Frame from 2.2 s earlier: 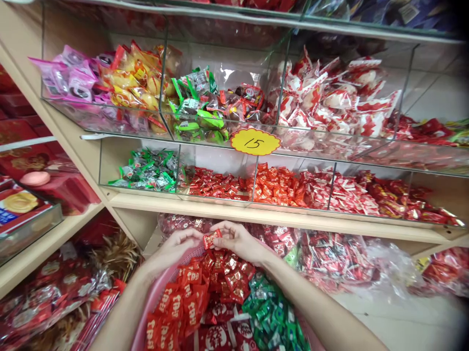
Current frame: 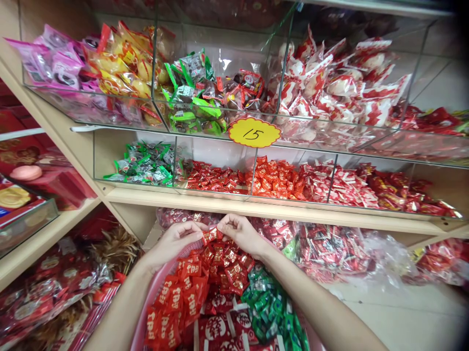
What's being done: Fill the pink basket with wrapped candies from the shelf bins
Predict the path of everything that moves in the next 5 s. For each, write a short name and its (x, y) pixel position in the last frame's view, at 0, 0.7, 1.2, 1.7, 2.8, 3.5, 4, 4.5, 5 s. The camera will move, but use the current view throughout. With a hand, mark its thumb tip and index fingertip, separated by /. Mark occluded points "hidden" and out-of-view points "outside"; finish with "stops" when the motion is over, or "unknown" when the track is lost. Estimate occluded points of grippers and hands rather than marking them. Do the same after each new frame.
small red and gold wrapped candy: (211, 235) (210, 231) (226, 240) (225, 243) hidden hidden hidden hidden hidden
left hand: (204, 234)/(203, 242) (202, 232)/(205, 236) (202, 228)/(206, 224) (202, 227)/(206, 224) (203, 232)/(208, 229) stops
right hand: (217, 225)/(221, 230) (218, 231)/(219, 232) (228, 241)/(228, 237) (230, 249)/(227, 248) (224, 198)/(220, 201) (224, 259)/(230, 251) (227, 243)/(230, 235) (235, 237)/(231, 233) (230, 244)/(229, 234)

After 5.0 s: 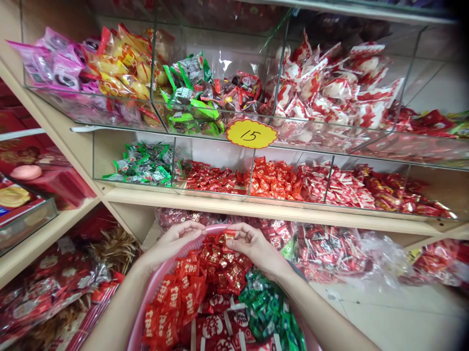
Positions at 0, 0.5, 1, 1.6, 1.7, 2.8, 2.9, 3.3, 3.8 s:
small red and gold wrapped candy: (229, 236) (225, 250) hidden hidden hidden hidden hidden hidden hidden
small red and gold wrapped candy: hidden hidden hidden hidden hidden (208, 222) (207, 230) (205, 235) (205, 233)
left hand: (202, 232)/(208, 231) (202, 232)/(208, 231) (204, 233)/(208, 233) (202, 233)/(207, 233) (202, 233)/(207, 234) (202, 236)/(208, 232) (201, 236)/(206, 232) (201, 235)/(205, 239) (202, 233)/(201, 238)
right hand: (227, 244)/(226, 234) (223, 257)/(224, 250) (225, 214)/(221, 210) (228, 185)/(225, 175) (228, 185)/(225, 175) (211, 226)/(214, 218) (209, 234)/(212, 225) (207, 242)/(208, 229) (208, 241)/(211, 232)

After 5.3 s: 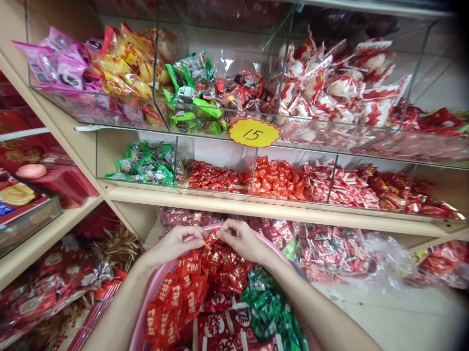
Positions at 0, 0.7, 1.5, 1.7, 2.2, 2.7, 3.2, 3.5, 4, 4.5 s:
left hand: (207, 243)/(202, 248) (207, 236)/(210, 239) (206, 236)/(211, 239) (206, 236)/(211, 239) (206, 237)/(210, 240) (205, 237)/(210, 241) (205, 238)/(210, 240) (206, 237)/(210, 240) (206, 247)/(210, 237) (207, 241)/(205, 244)
right hand: (218, 232)/(222, 239) (222, 226)/(227, 232) (220, 234)/(220, 238) (220, 232)/(220, 234) (221, 223)/(224, 230) (228, 184)/(223, 176) (228, 183)/(224, 176) (231, 173)/(224, 171) (219, 240)/(204, 236) (206, 233)/(208, 233)

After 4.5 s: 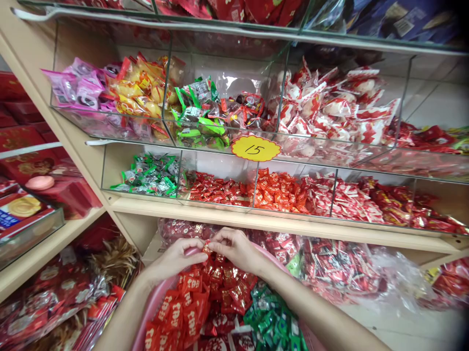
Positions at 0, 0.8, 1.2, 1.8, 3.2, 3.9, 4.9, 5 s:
left hand: (209, 255)/(207, 259) (209, 262)/(192, 266) (209, 262)/(190, 264) (209, 260)/(210, 260) (211, 254)/(216, 256) stops
right hand: (209, 247)/(210, 247) (209, 240)/(213, 249) (210, 239)/(215, 250) (214, 241)/(216, 239) (246, 254)/(244, 256) (243, 253)/(238, 250) (264, 263)/(263, 269) (264, 264)/(263, 270)

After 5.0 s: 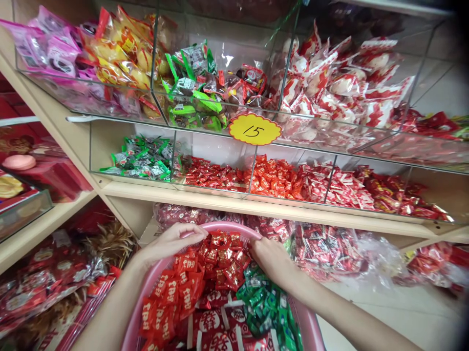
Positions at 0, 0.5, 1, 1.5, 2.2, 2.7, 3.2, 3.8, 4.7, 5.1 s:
small red and gold wrapped candy: hidden hidden hidden hidden hidden hidden hidden hidden (207, 205) (202, 232)
left hand: (204, 237)/(209, 238) (204, 237)/(210, 238) (204, 237)/(210, 238) (204, 237)/(209, 238) (205, 237)/(210, 238) (206, 237)/(210, 238) (205, 237)/(210, 238) (204, 236)/(209, 239) (203, 240)/(208, 240) (204, 242)/(198, 250)
right hand: (257, 246)/(256, 252) (253, 253)/(254, 252) (257, 241)/(261, 246) (245, 234)/(249, 230) (232, 226)/(227, 227) (229, 227)/(224, 229) (229, 226)/(223, 228) (221, 176)/(214, 176) (213, 201)/(216, 202) (203, 232)/(208, 230)

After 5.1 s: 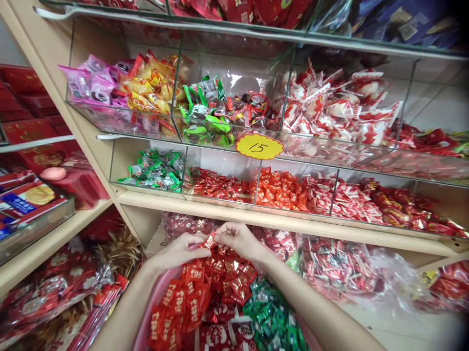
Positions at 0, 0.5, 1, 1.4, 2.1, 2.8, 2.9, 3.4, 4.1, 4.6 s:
small red and gold wrapped candy: (210, 241) (209, 246) (213, 244) (213, 241) (239, 241) hidden hidden hidden hidden hidden
left hand: (212, 252)/(206, 260) (212, 255)/(205, 265) (212, 249)/(211, 263) (212, 248)/(213, 261) (210, 252)/(217, 250) (211, 248)/(217, 246) stops
right hand: (212, 241)/(216, 239) (212, 241)/(213, 243) (215, 235)/(216, 239) (217, 234)/(215, 238) (240, 244)/(238, 242) (246, 252)/(245, 257) (245, 252)/(245, 257) (242, 251)/(244, 258) (242, 249)/(244, 252) (232, 185)/(231, 187)

